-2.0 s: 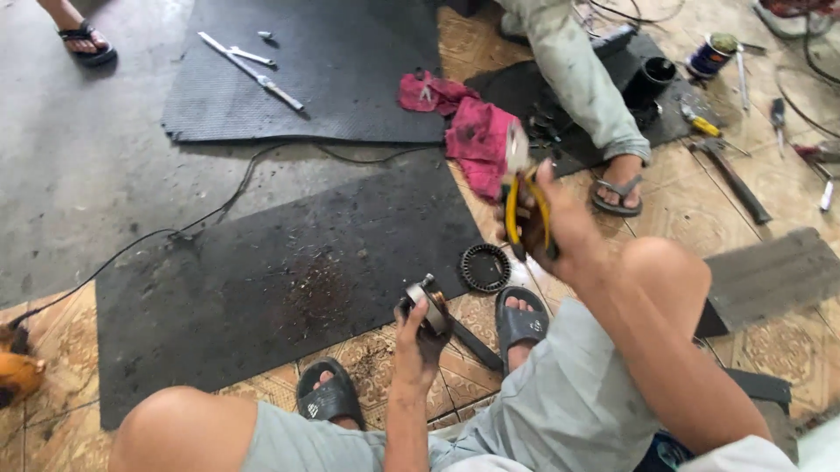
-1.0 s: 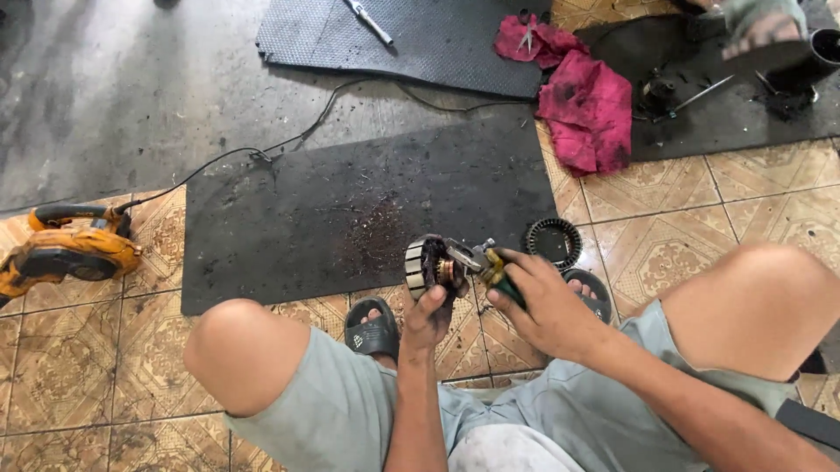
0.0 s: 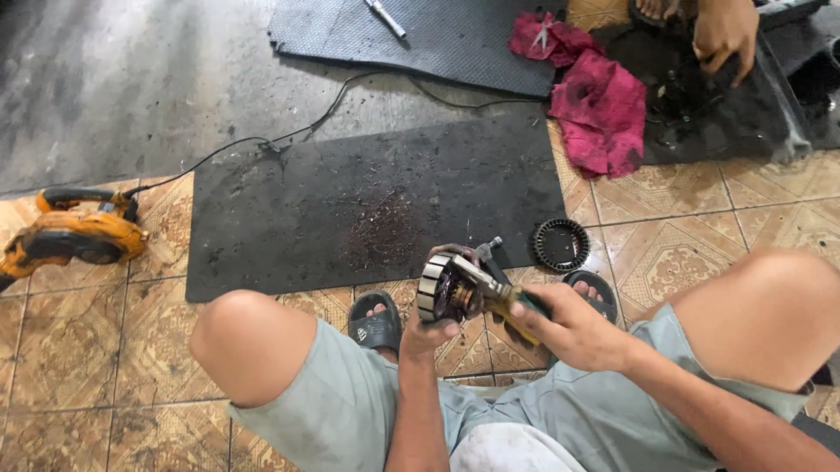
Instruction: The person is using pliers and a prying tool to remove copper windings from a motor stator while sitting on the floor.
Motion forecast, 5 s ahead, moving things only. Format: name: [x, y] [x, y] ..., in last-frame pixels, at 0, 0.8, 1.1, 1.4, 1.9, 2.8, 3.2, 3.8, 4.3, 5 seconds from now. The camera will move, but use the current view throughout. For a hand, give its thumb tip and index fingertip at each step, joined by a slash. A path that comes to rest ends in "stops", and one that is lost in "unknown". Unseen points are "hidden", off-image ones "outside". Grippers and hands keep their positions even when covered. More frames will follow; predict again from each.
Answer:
yellow and green handled pliers: [507, 300] [522, 319] [556, 259] [585, 242] [666, 198] [521, 281] [526, 276] [528, 278] [535, 292] [576, 244]
round motor stator with copper windings: [448, 290] [467, 302] [435, 256] [513, 299] [477, 292] [462, 262] [474, 278] [472, 277] [478, 280] [469, 264]
left hand: [464, 340]/[463, 253] [485, 341]/[478, 263] [445, 264]/[447, 246] [521, 336]/[505, 273] [479, 317]/[498, 266] [484, 276]/[457, 234] [502, 313]/[485, 244] [494, 311]/[483, 249] [491, 321]/[484, 251] [499, 301]/[486, 251]
right hand: [504, 308]/[522, 330] [532, 319]/[540, 357] [586, 256]/[536, 267] [617, 235]/[560, 241] [712, 184]/[634, 198] [508, 294]/[523, 293] [521, 294]/[532, 292] [528, 296]/[546, 302] [538, 280]/[549, 319] [582, 220]/[575, 256]

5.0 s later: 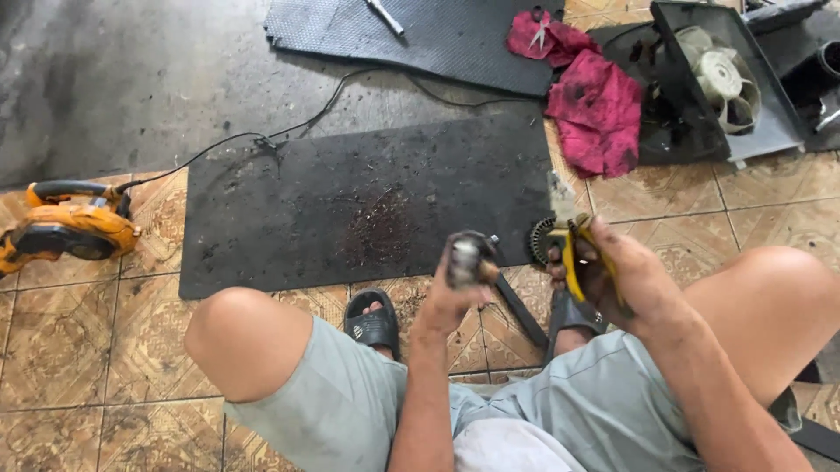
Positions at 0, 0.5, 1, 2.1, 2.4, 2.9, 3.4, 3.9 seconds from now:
yellow and green handled pliers: [575, 240] [537, 258] [562, 238] [505, 289] [503, 285] [512, 290] [504, 276] [515, 294]
round motor stator with copper windings: [467, 260] [493, 272] [443, 250] [438, 251] [449, 252] [448, 251] [453, 250] [451, 271]
left hand: [498, 297]/[485, 247] [507, 316]/[475, 255] [484, 257]/[423, 234] [467, 257]/[411, 235] [475, 265]/[424, 231] [464, 261]/[430, 229] [490, 269]/[439, 228] [478, 312]/[457, 257]
right hand: [581, 215]/[574, 252] [547, 239]/[540, 271] [572, 247]/[564, 257] [502, 276]/[508, 301] [499, 272]/[507, 301] [506, 276]/[522, 307] [501, 281]/[524, 303] [518, 306]/[538, 319]

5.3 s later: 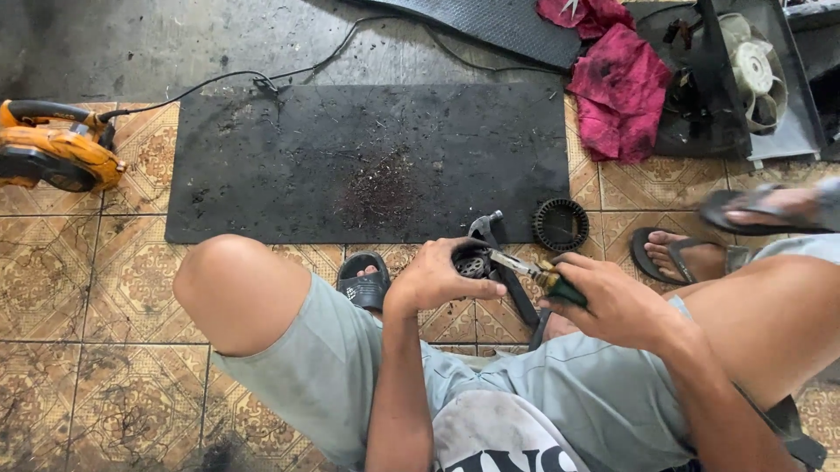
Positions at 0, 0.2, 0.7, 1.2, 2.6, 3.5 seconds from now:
yellow and green handled pliers: [543, 277] [549, 287] [546, 276] [537, 260] [587, 325] [588, 341]
round motor stator with copper windings: [472, 262] [474, 271] [476, 257] [463, 239] [487, 301] [496, 297]
left hand: [501, 294]/[490, 253] [494, 303]/[498, 276] [507, 290]/[484, 250] [499, 257]/[455, 216] [550, 342]/[450, 252] [539, 328]/[458, 272]
right hand: [549, 306]/[556, 289] [551, 314]/[557, 300] [552, 304]/[559, 292] [535, 288]/[547, 278] [589, 361]/[577, 301] [586, 380]/[583, 344]

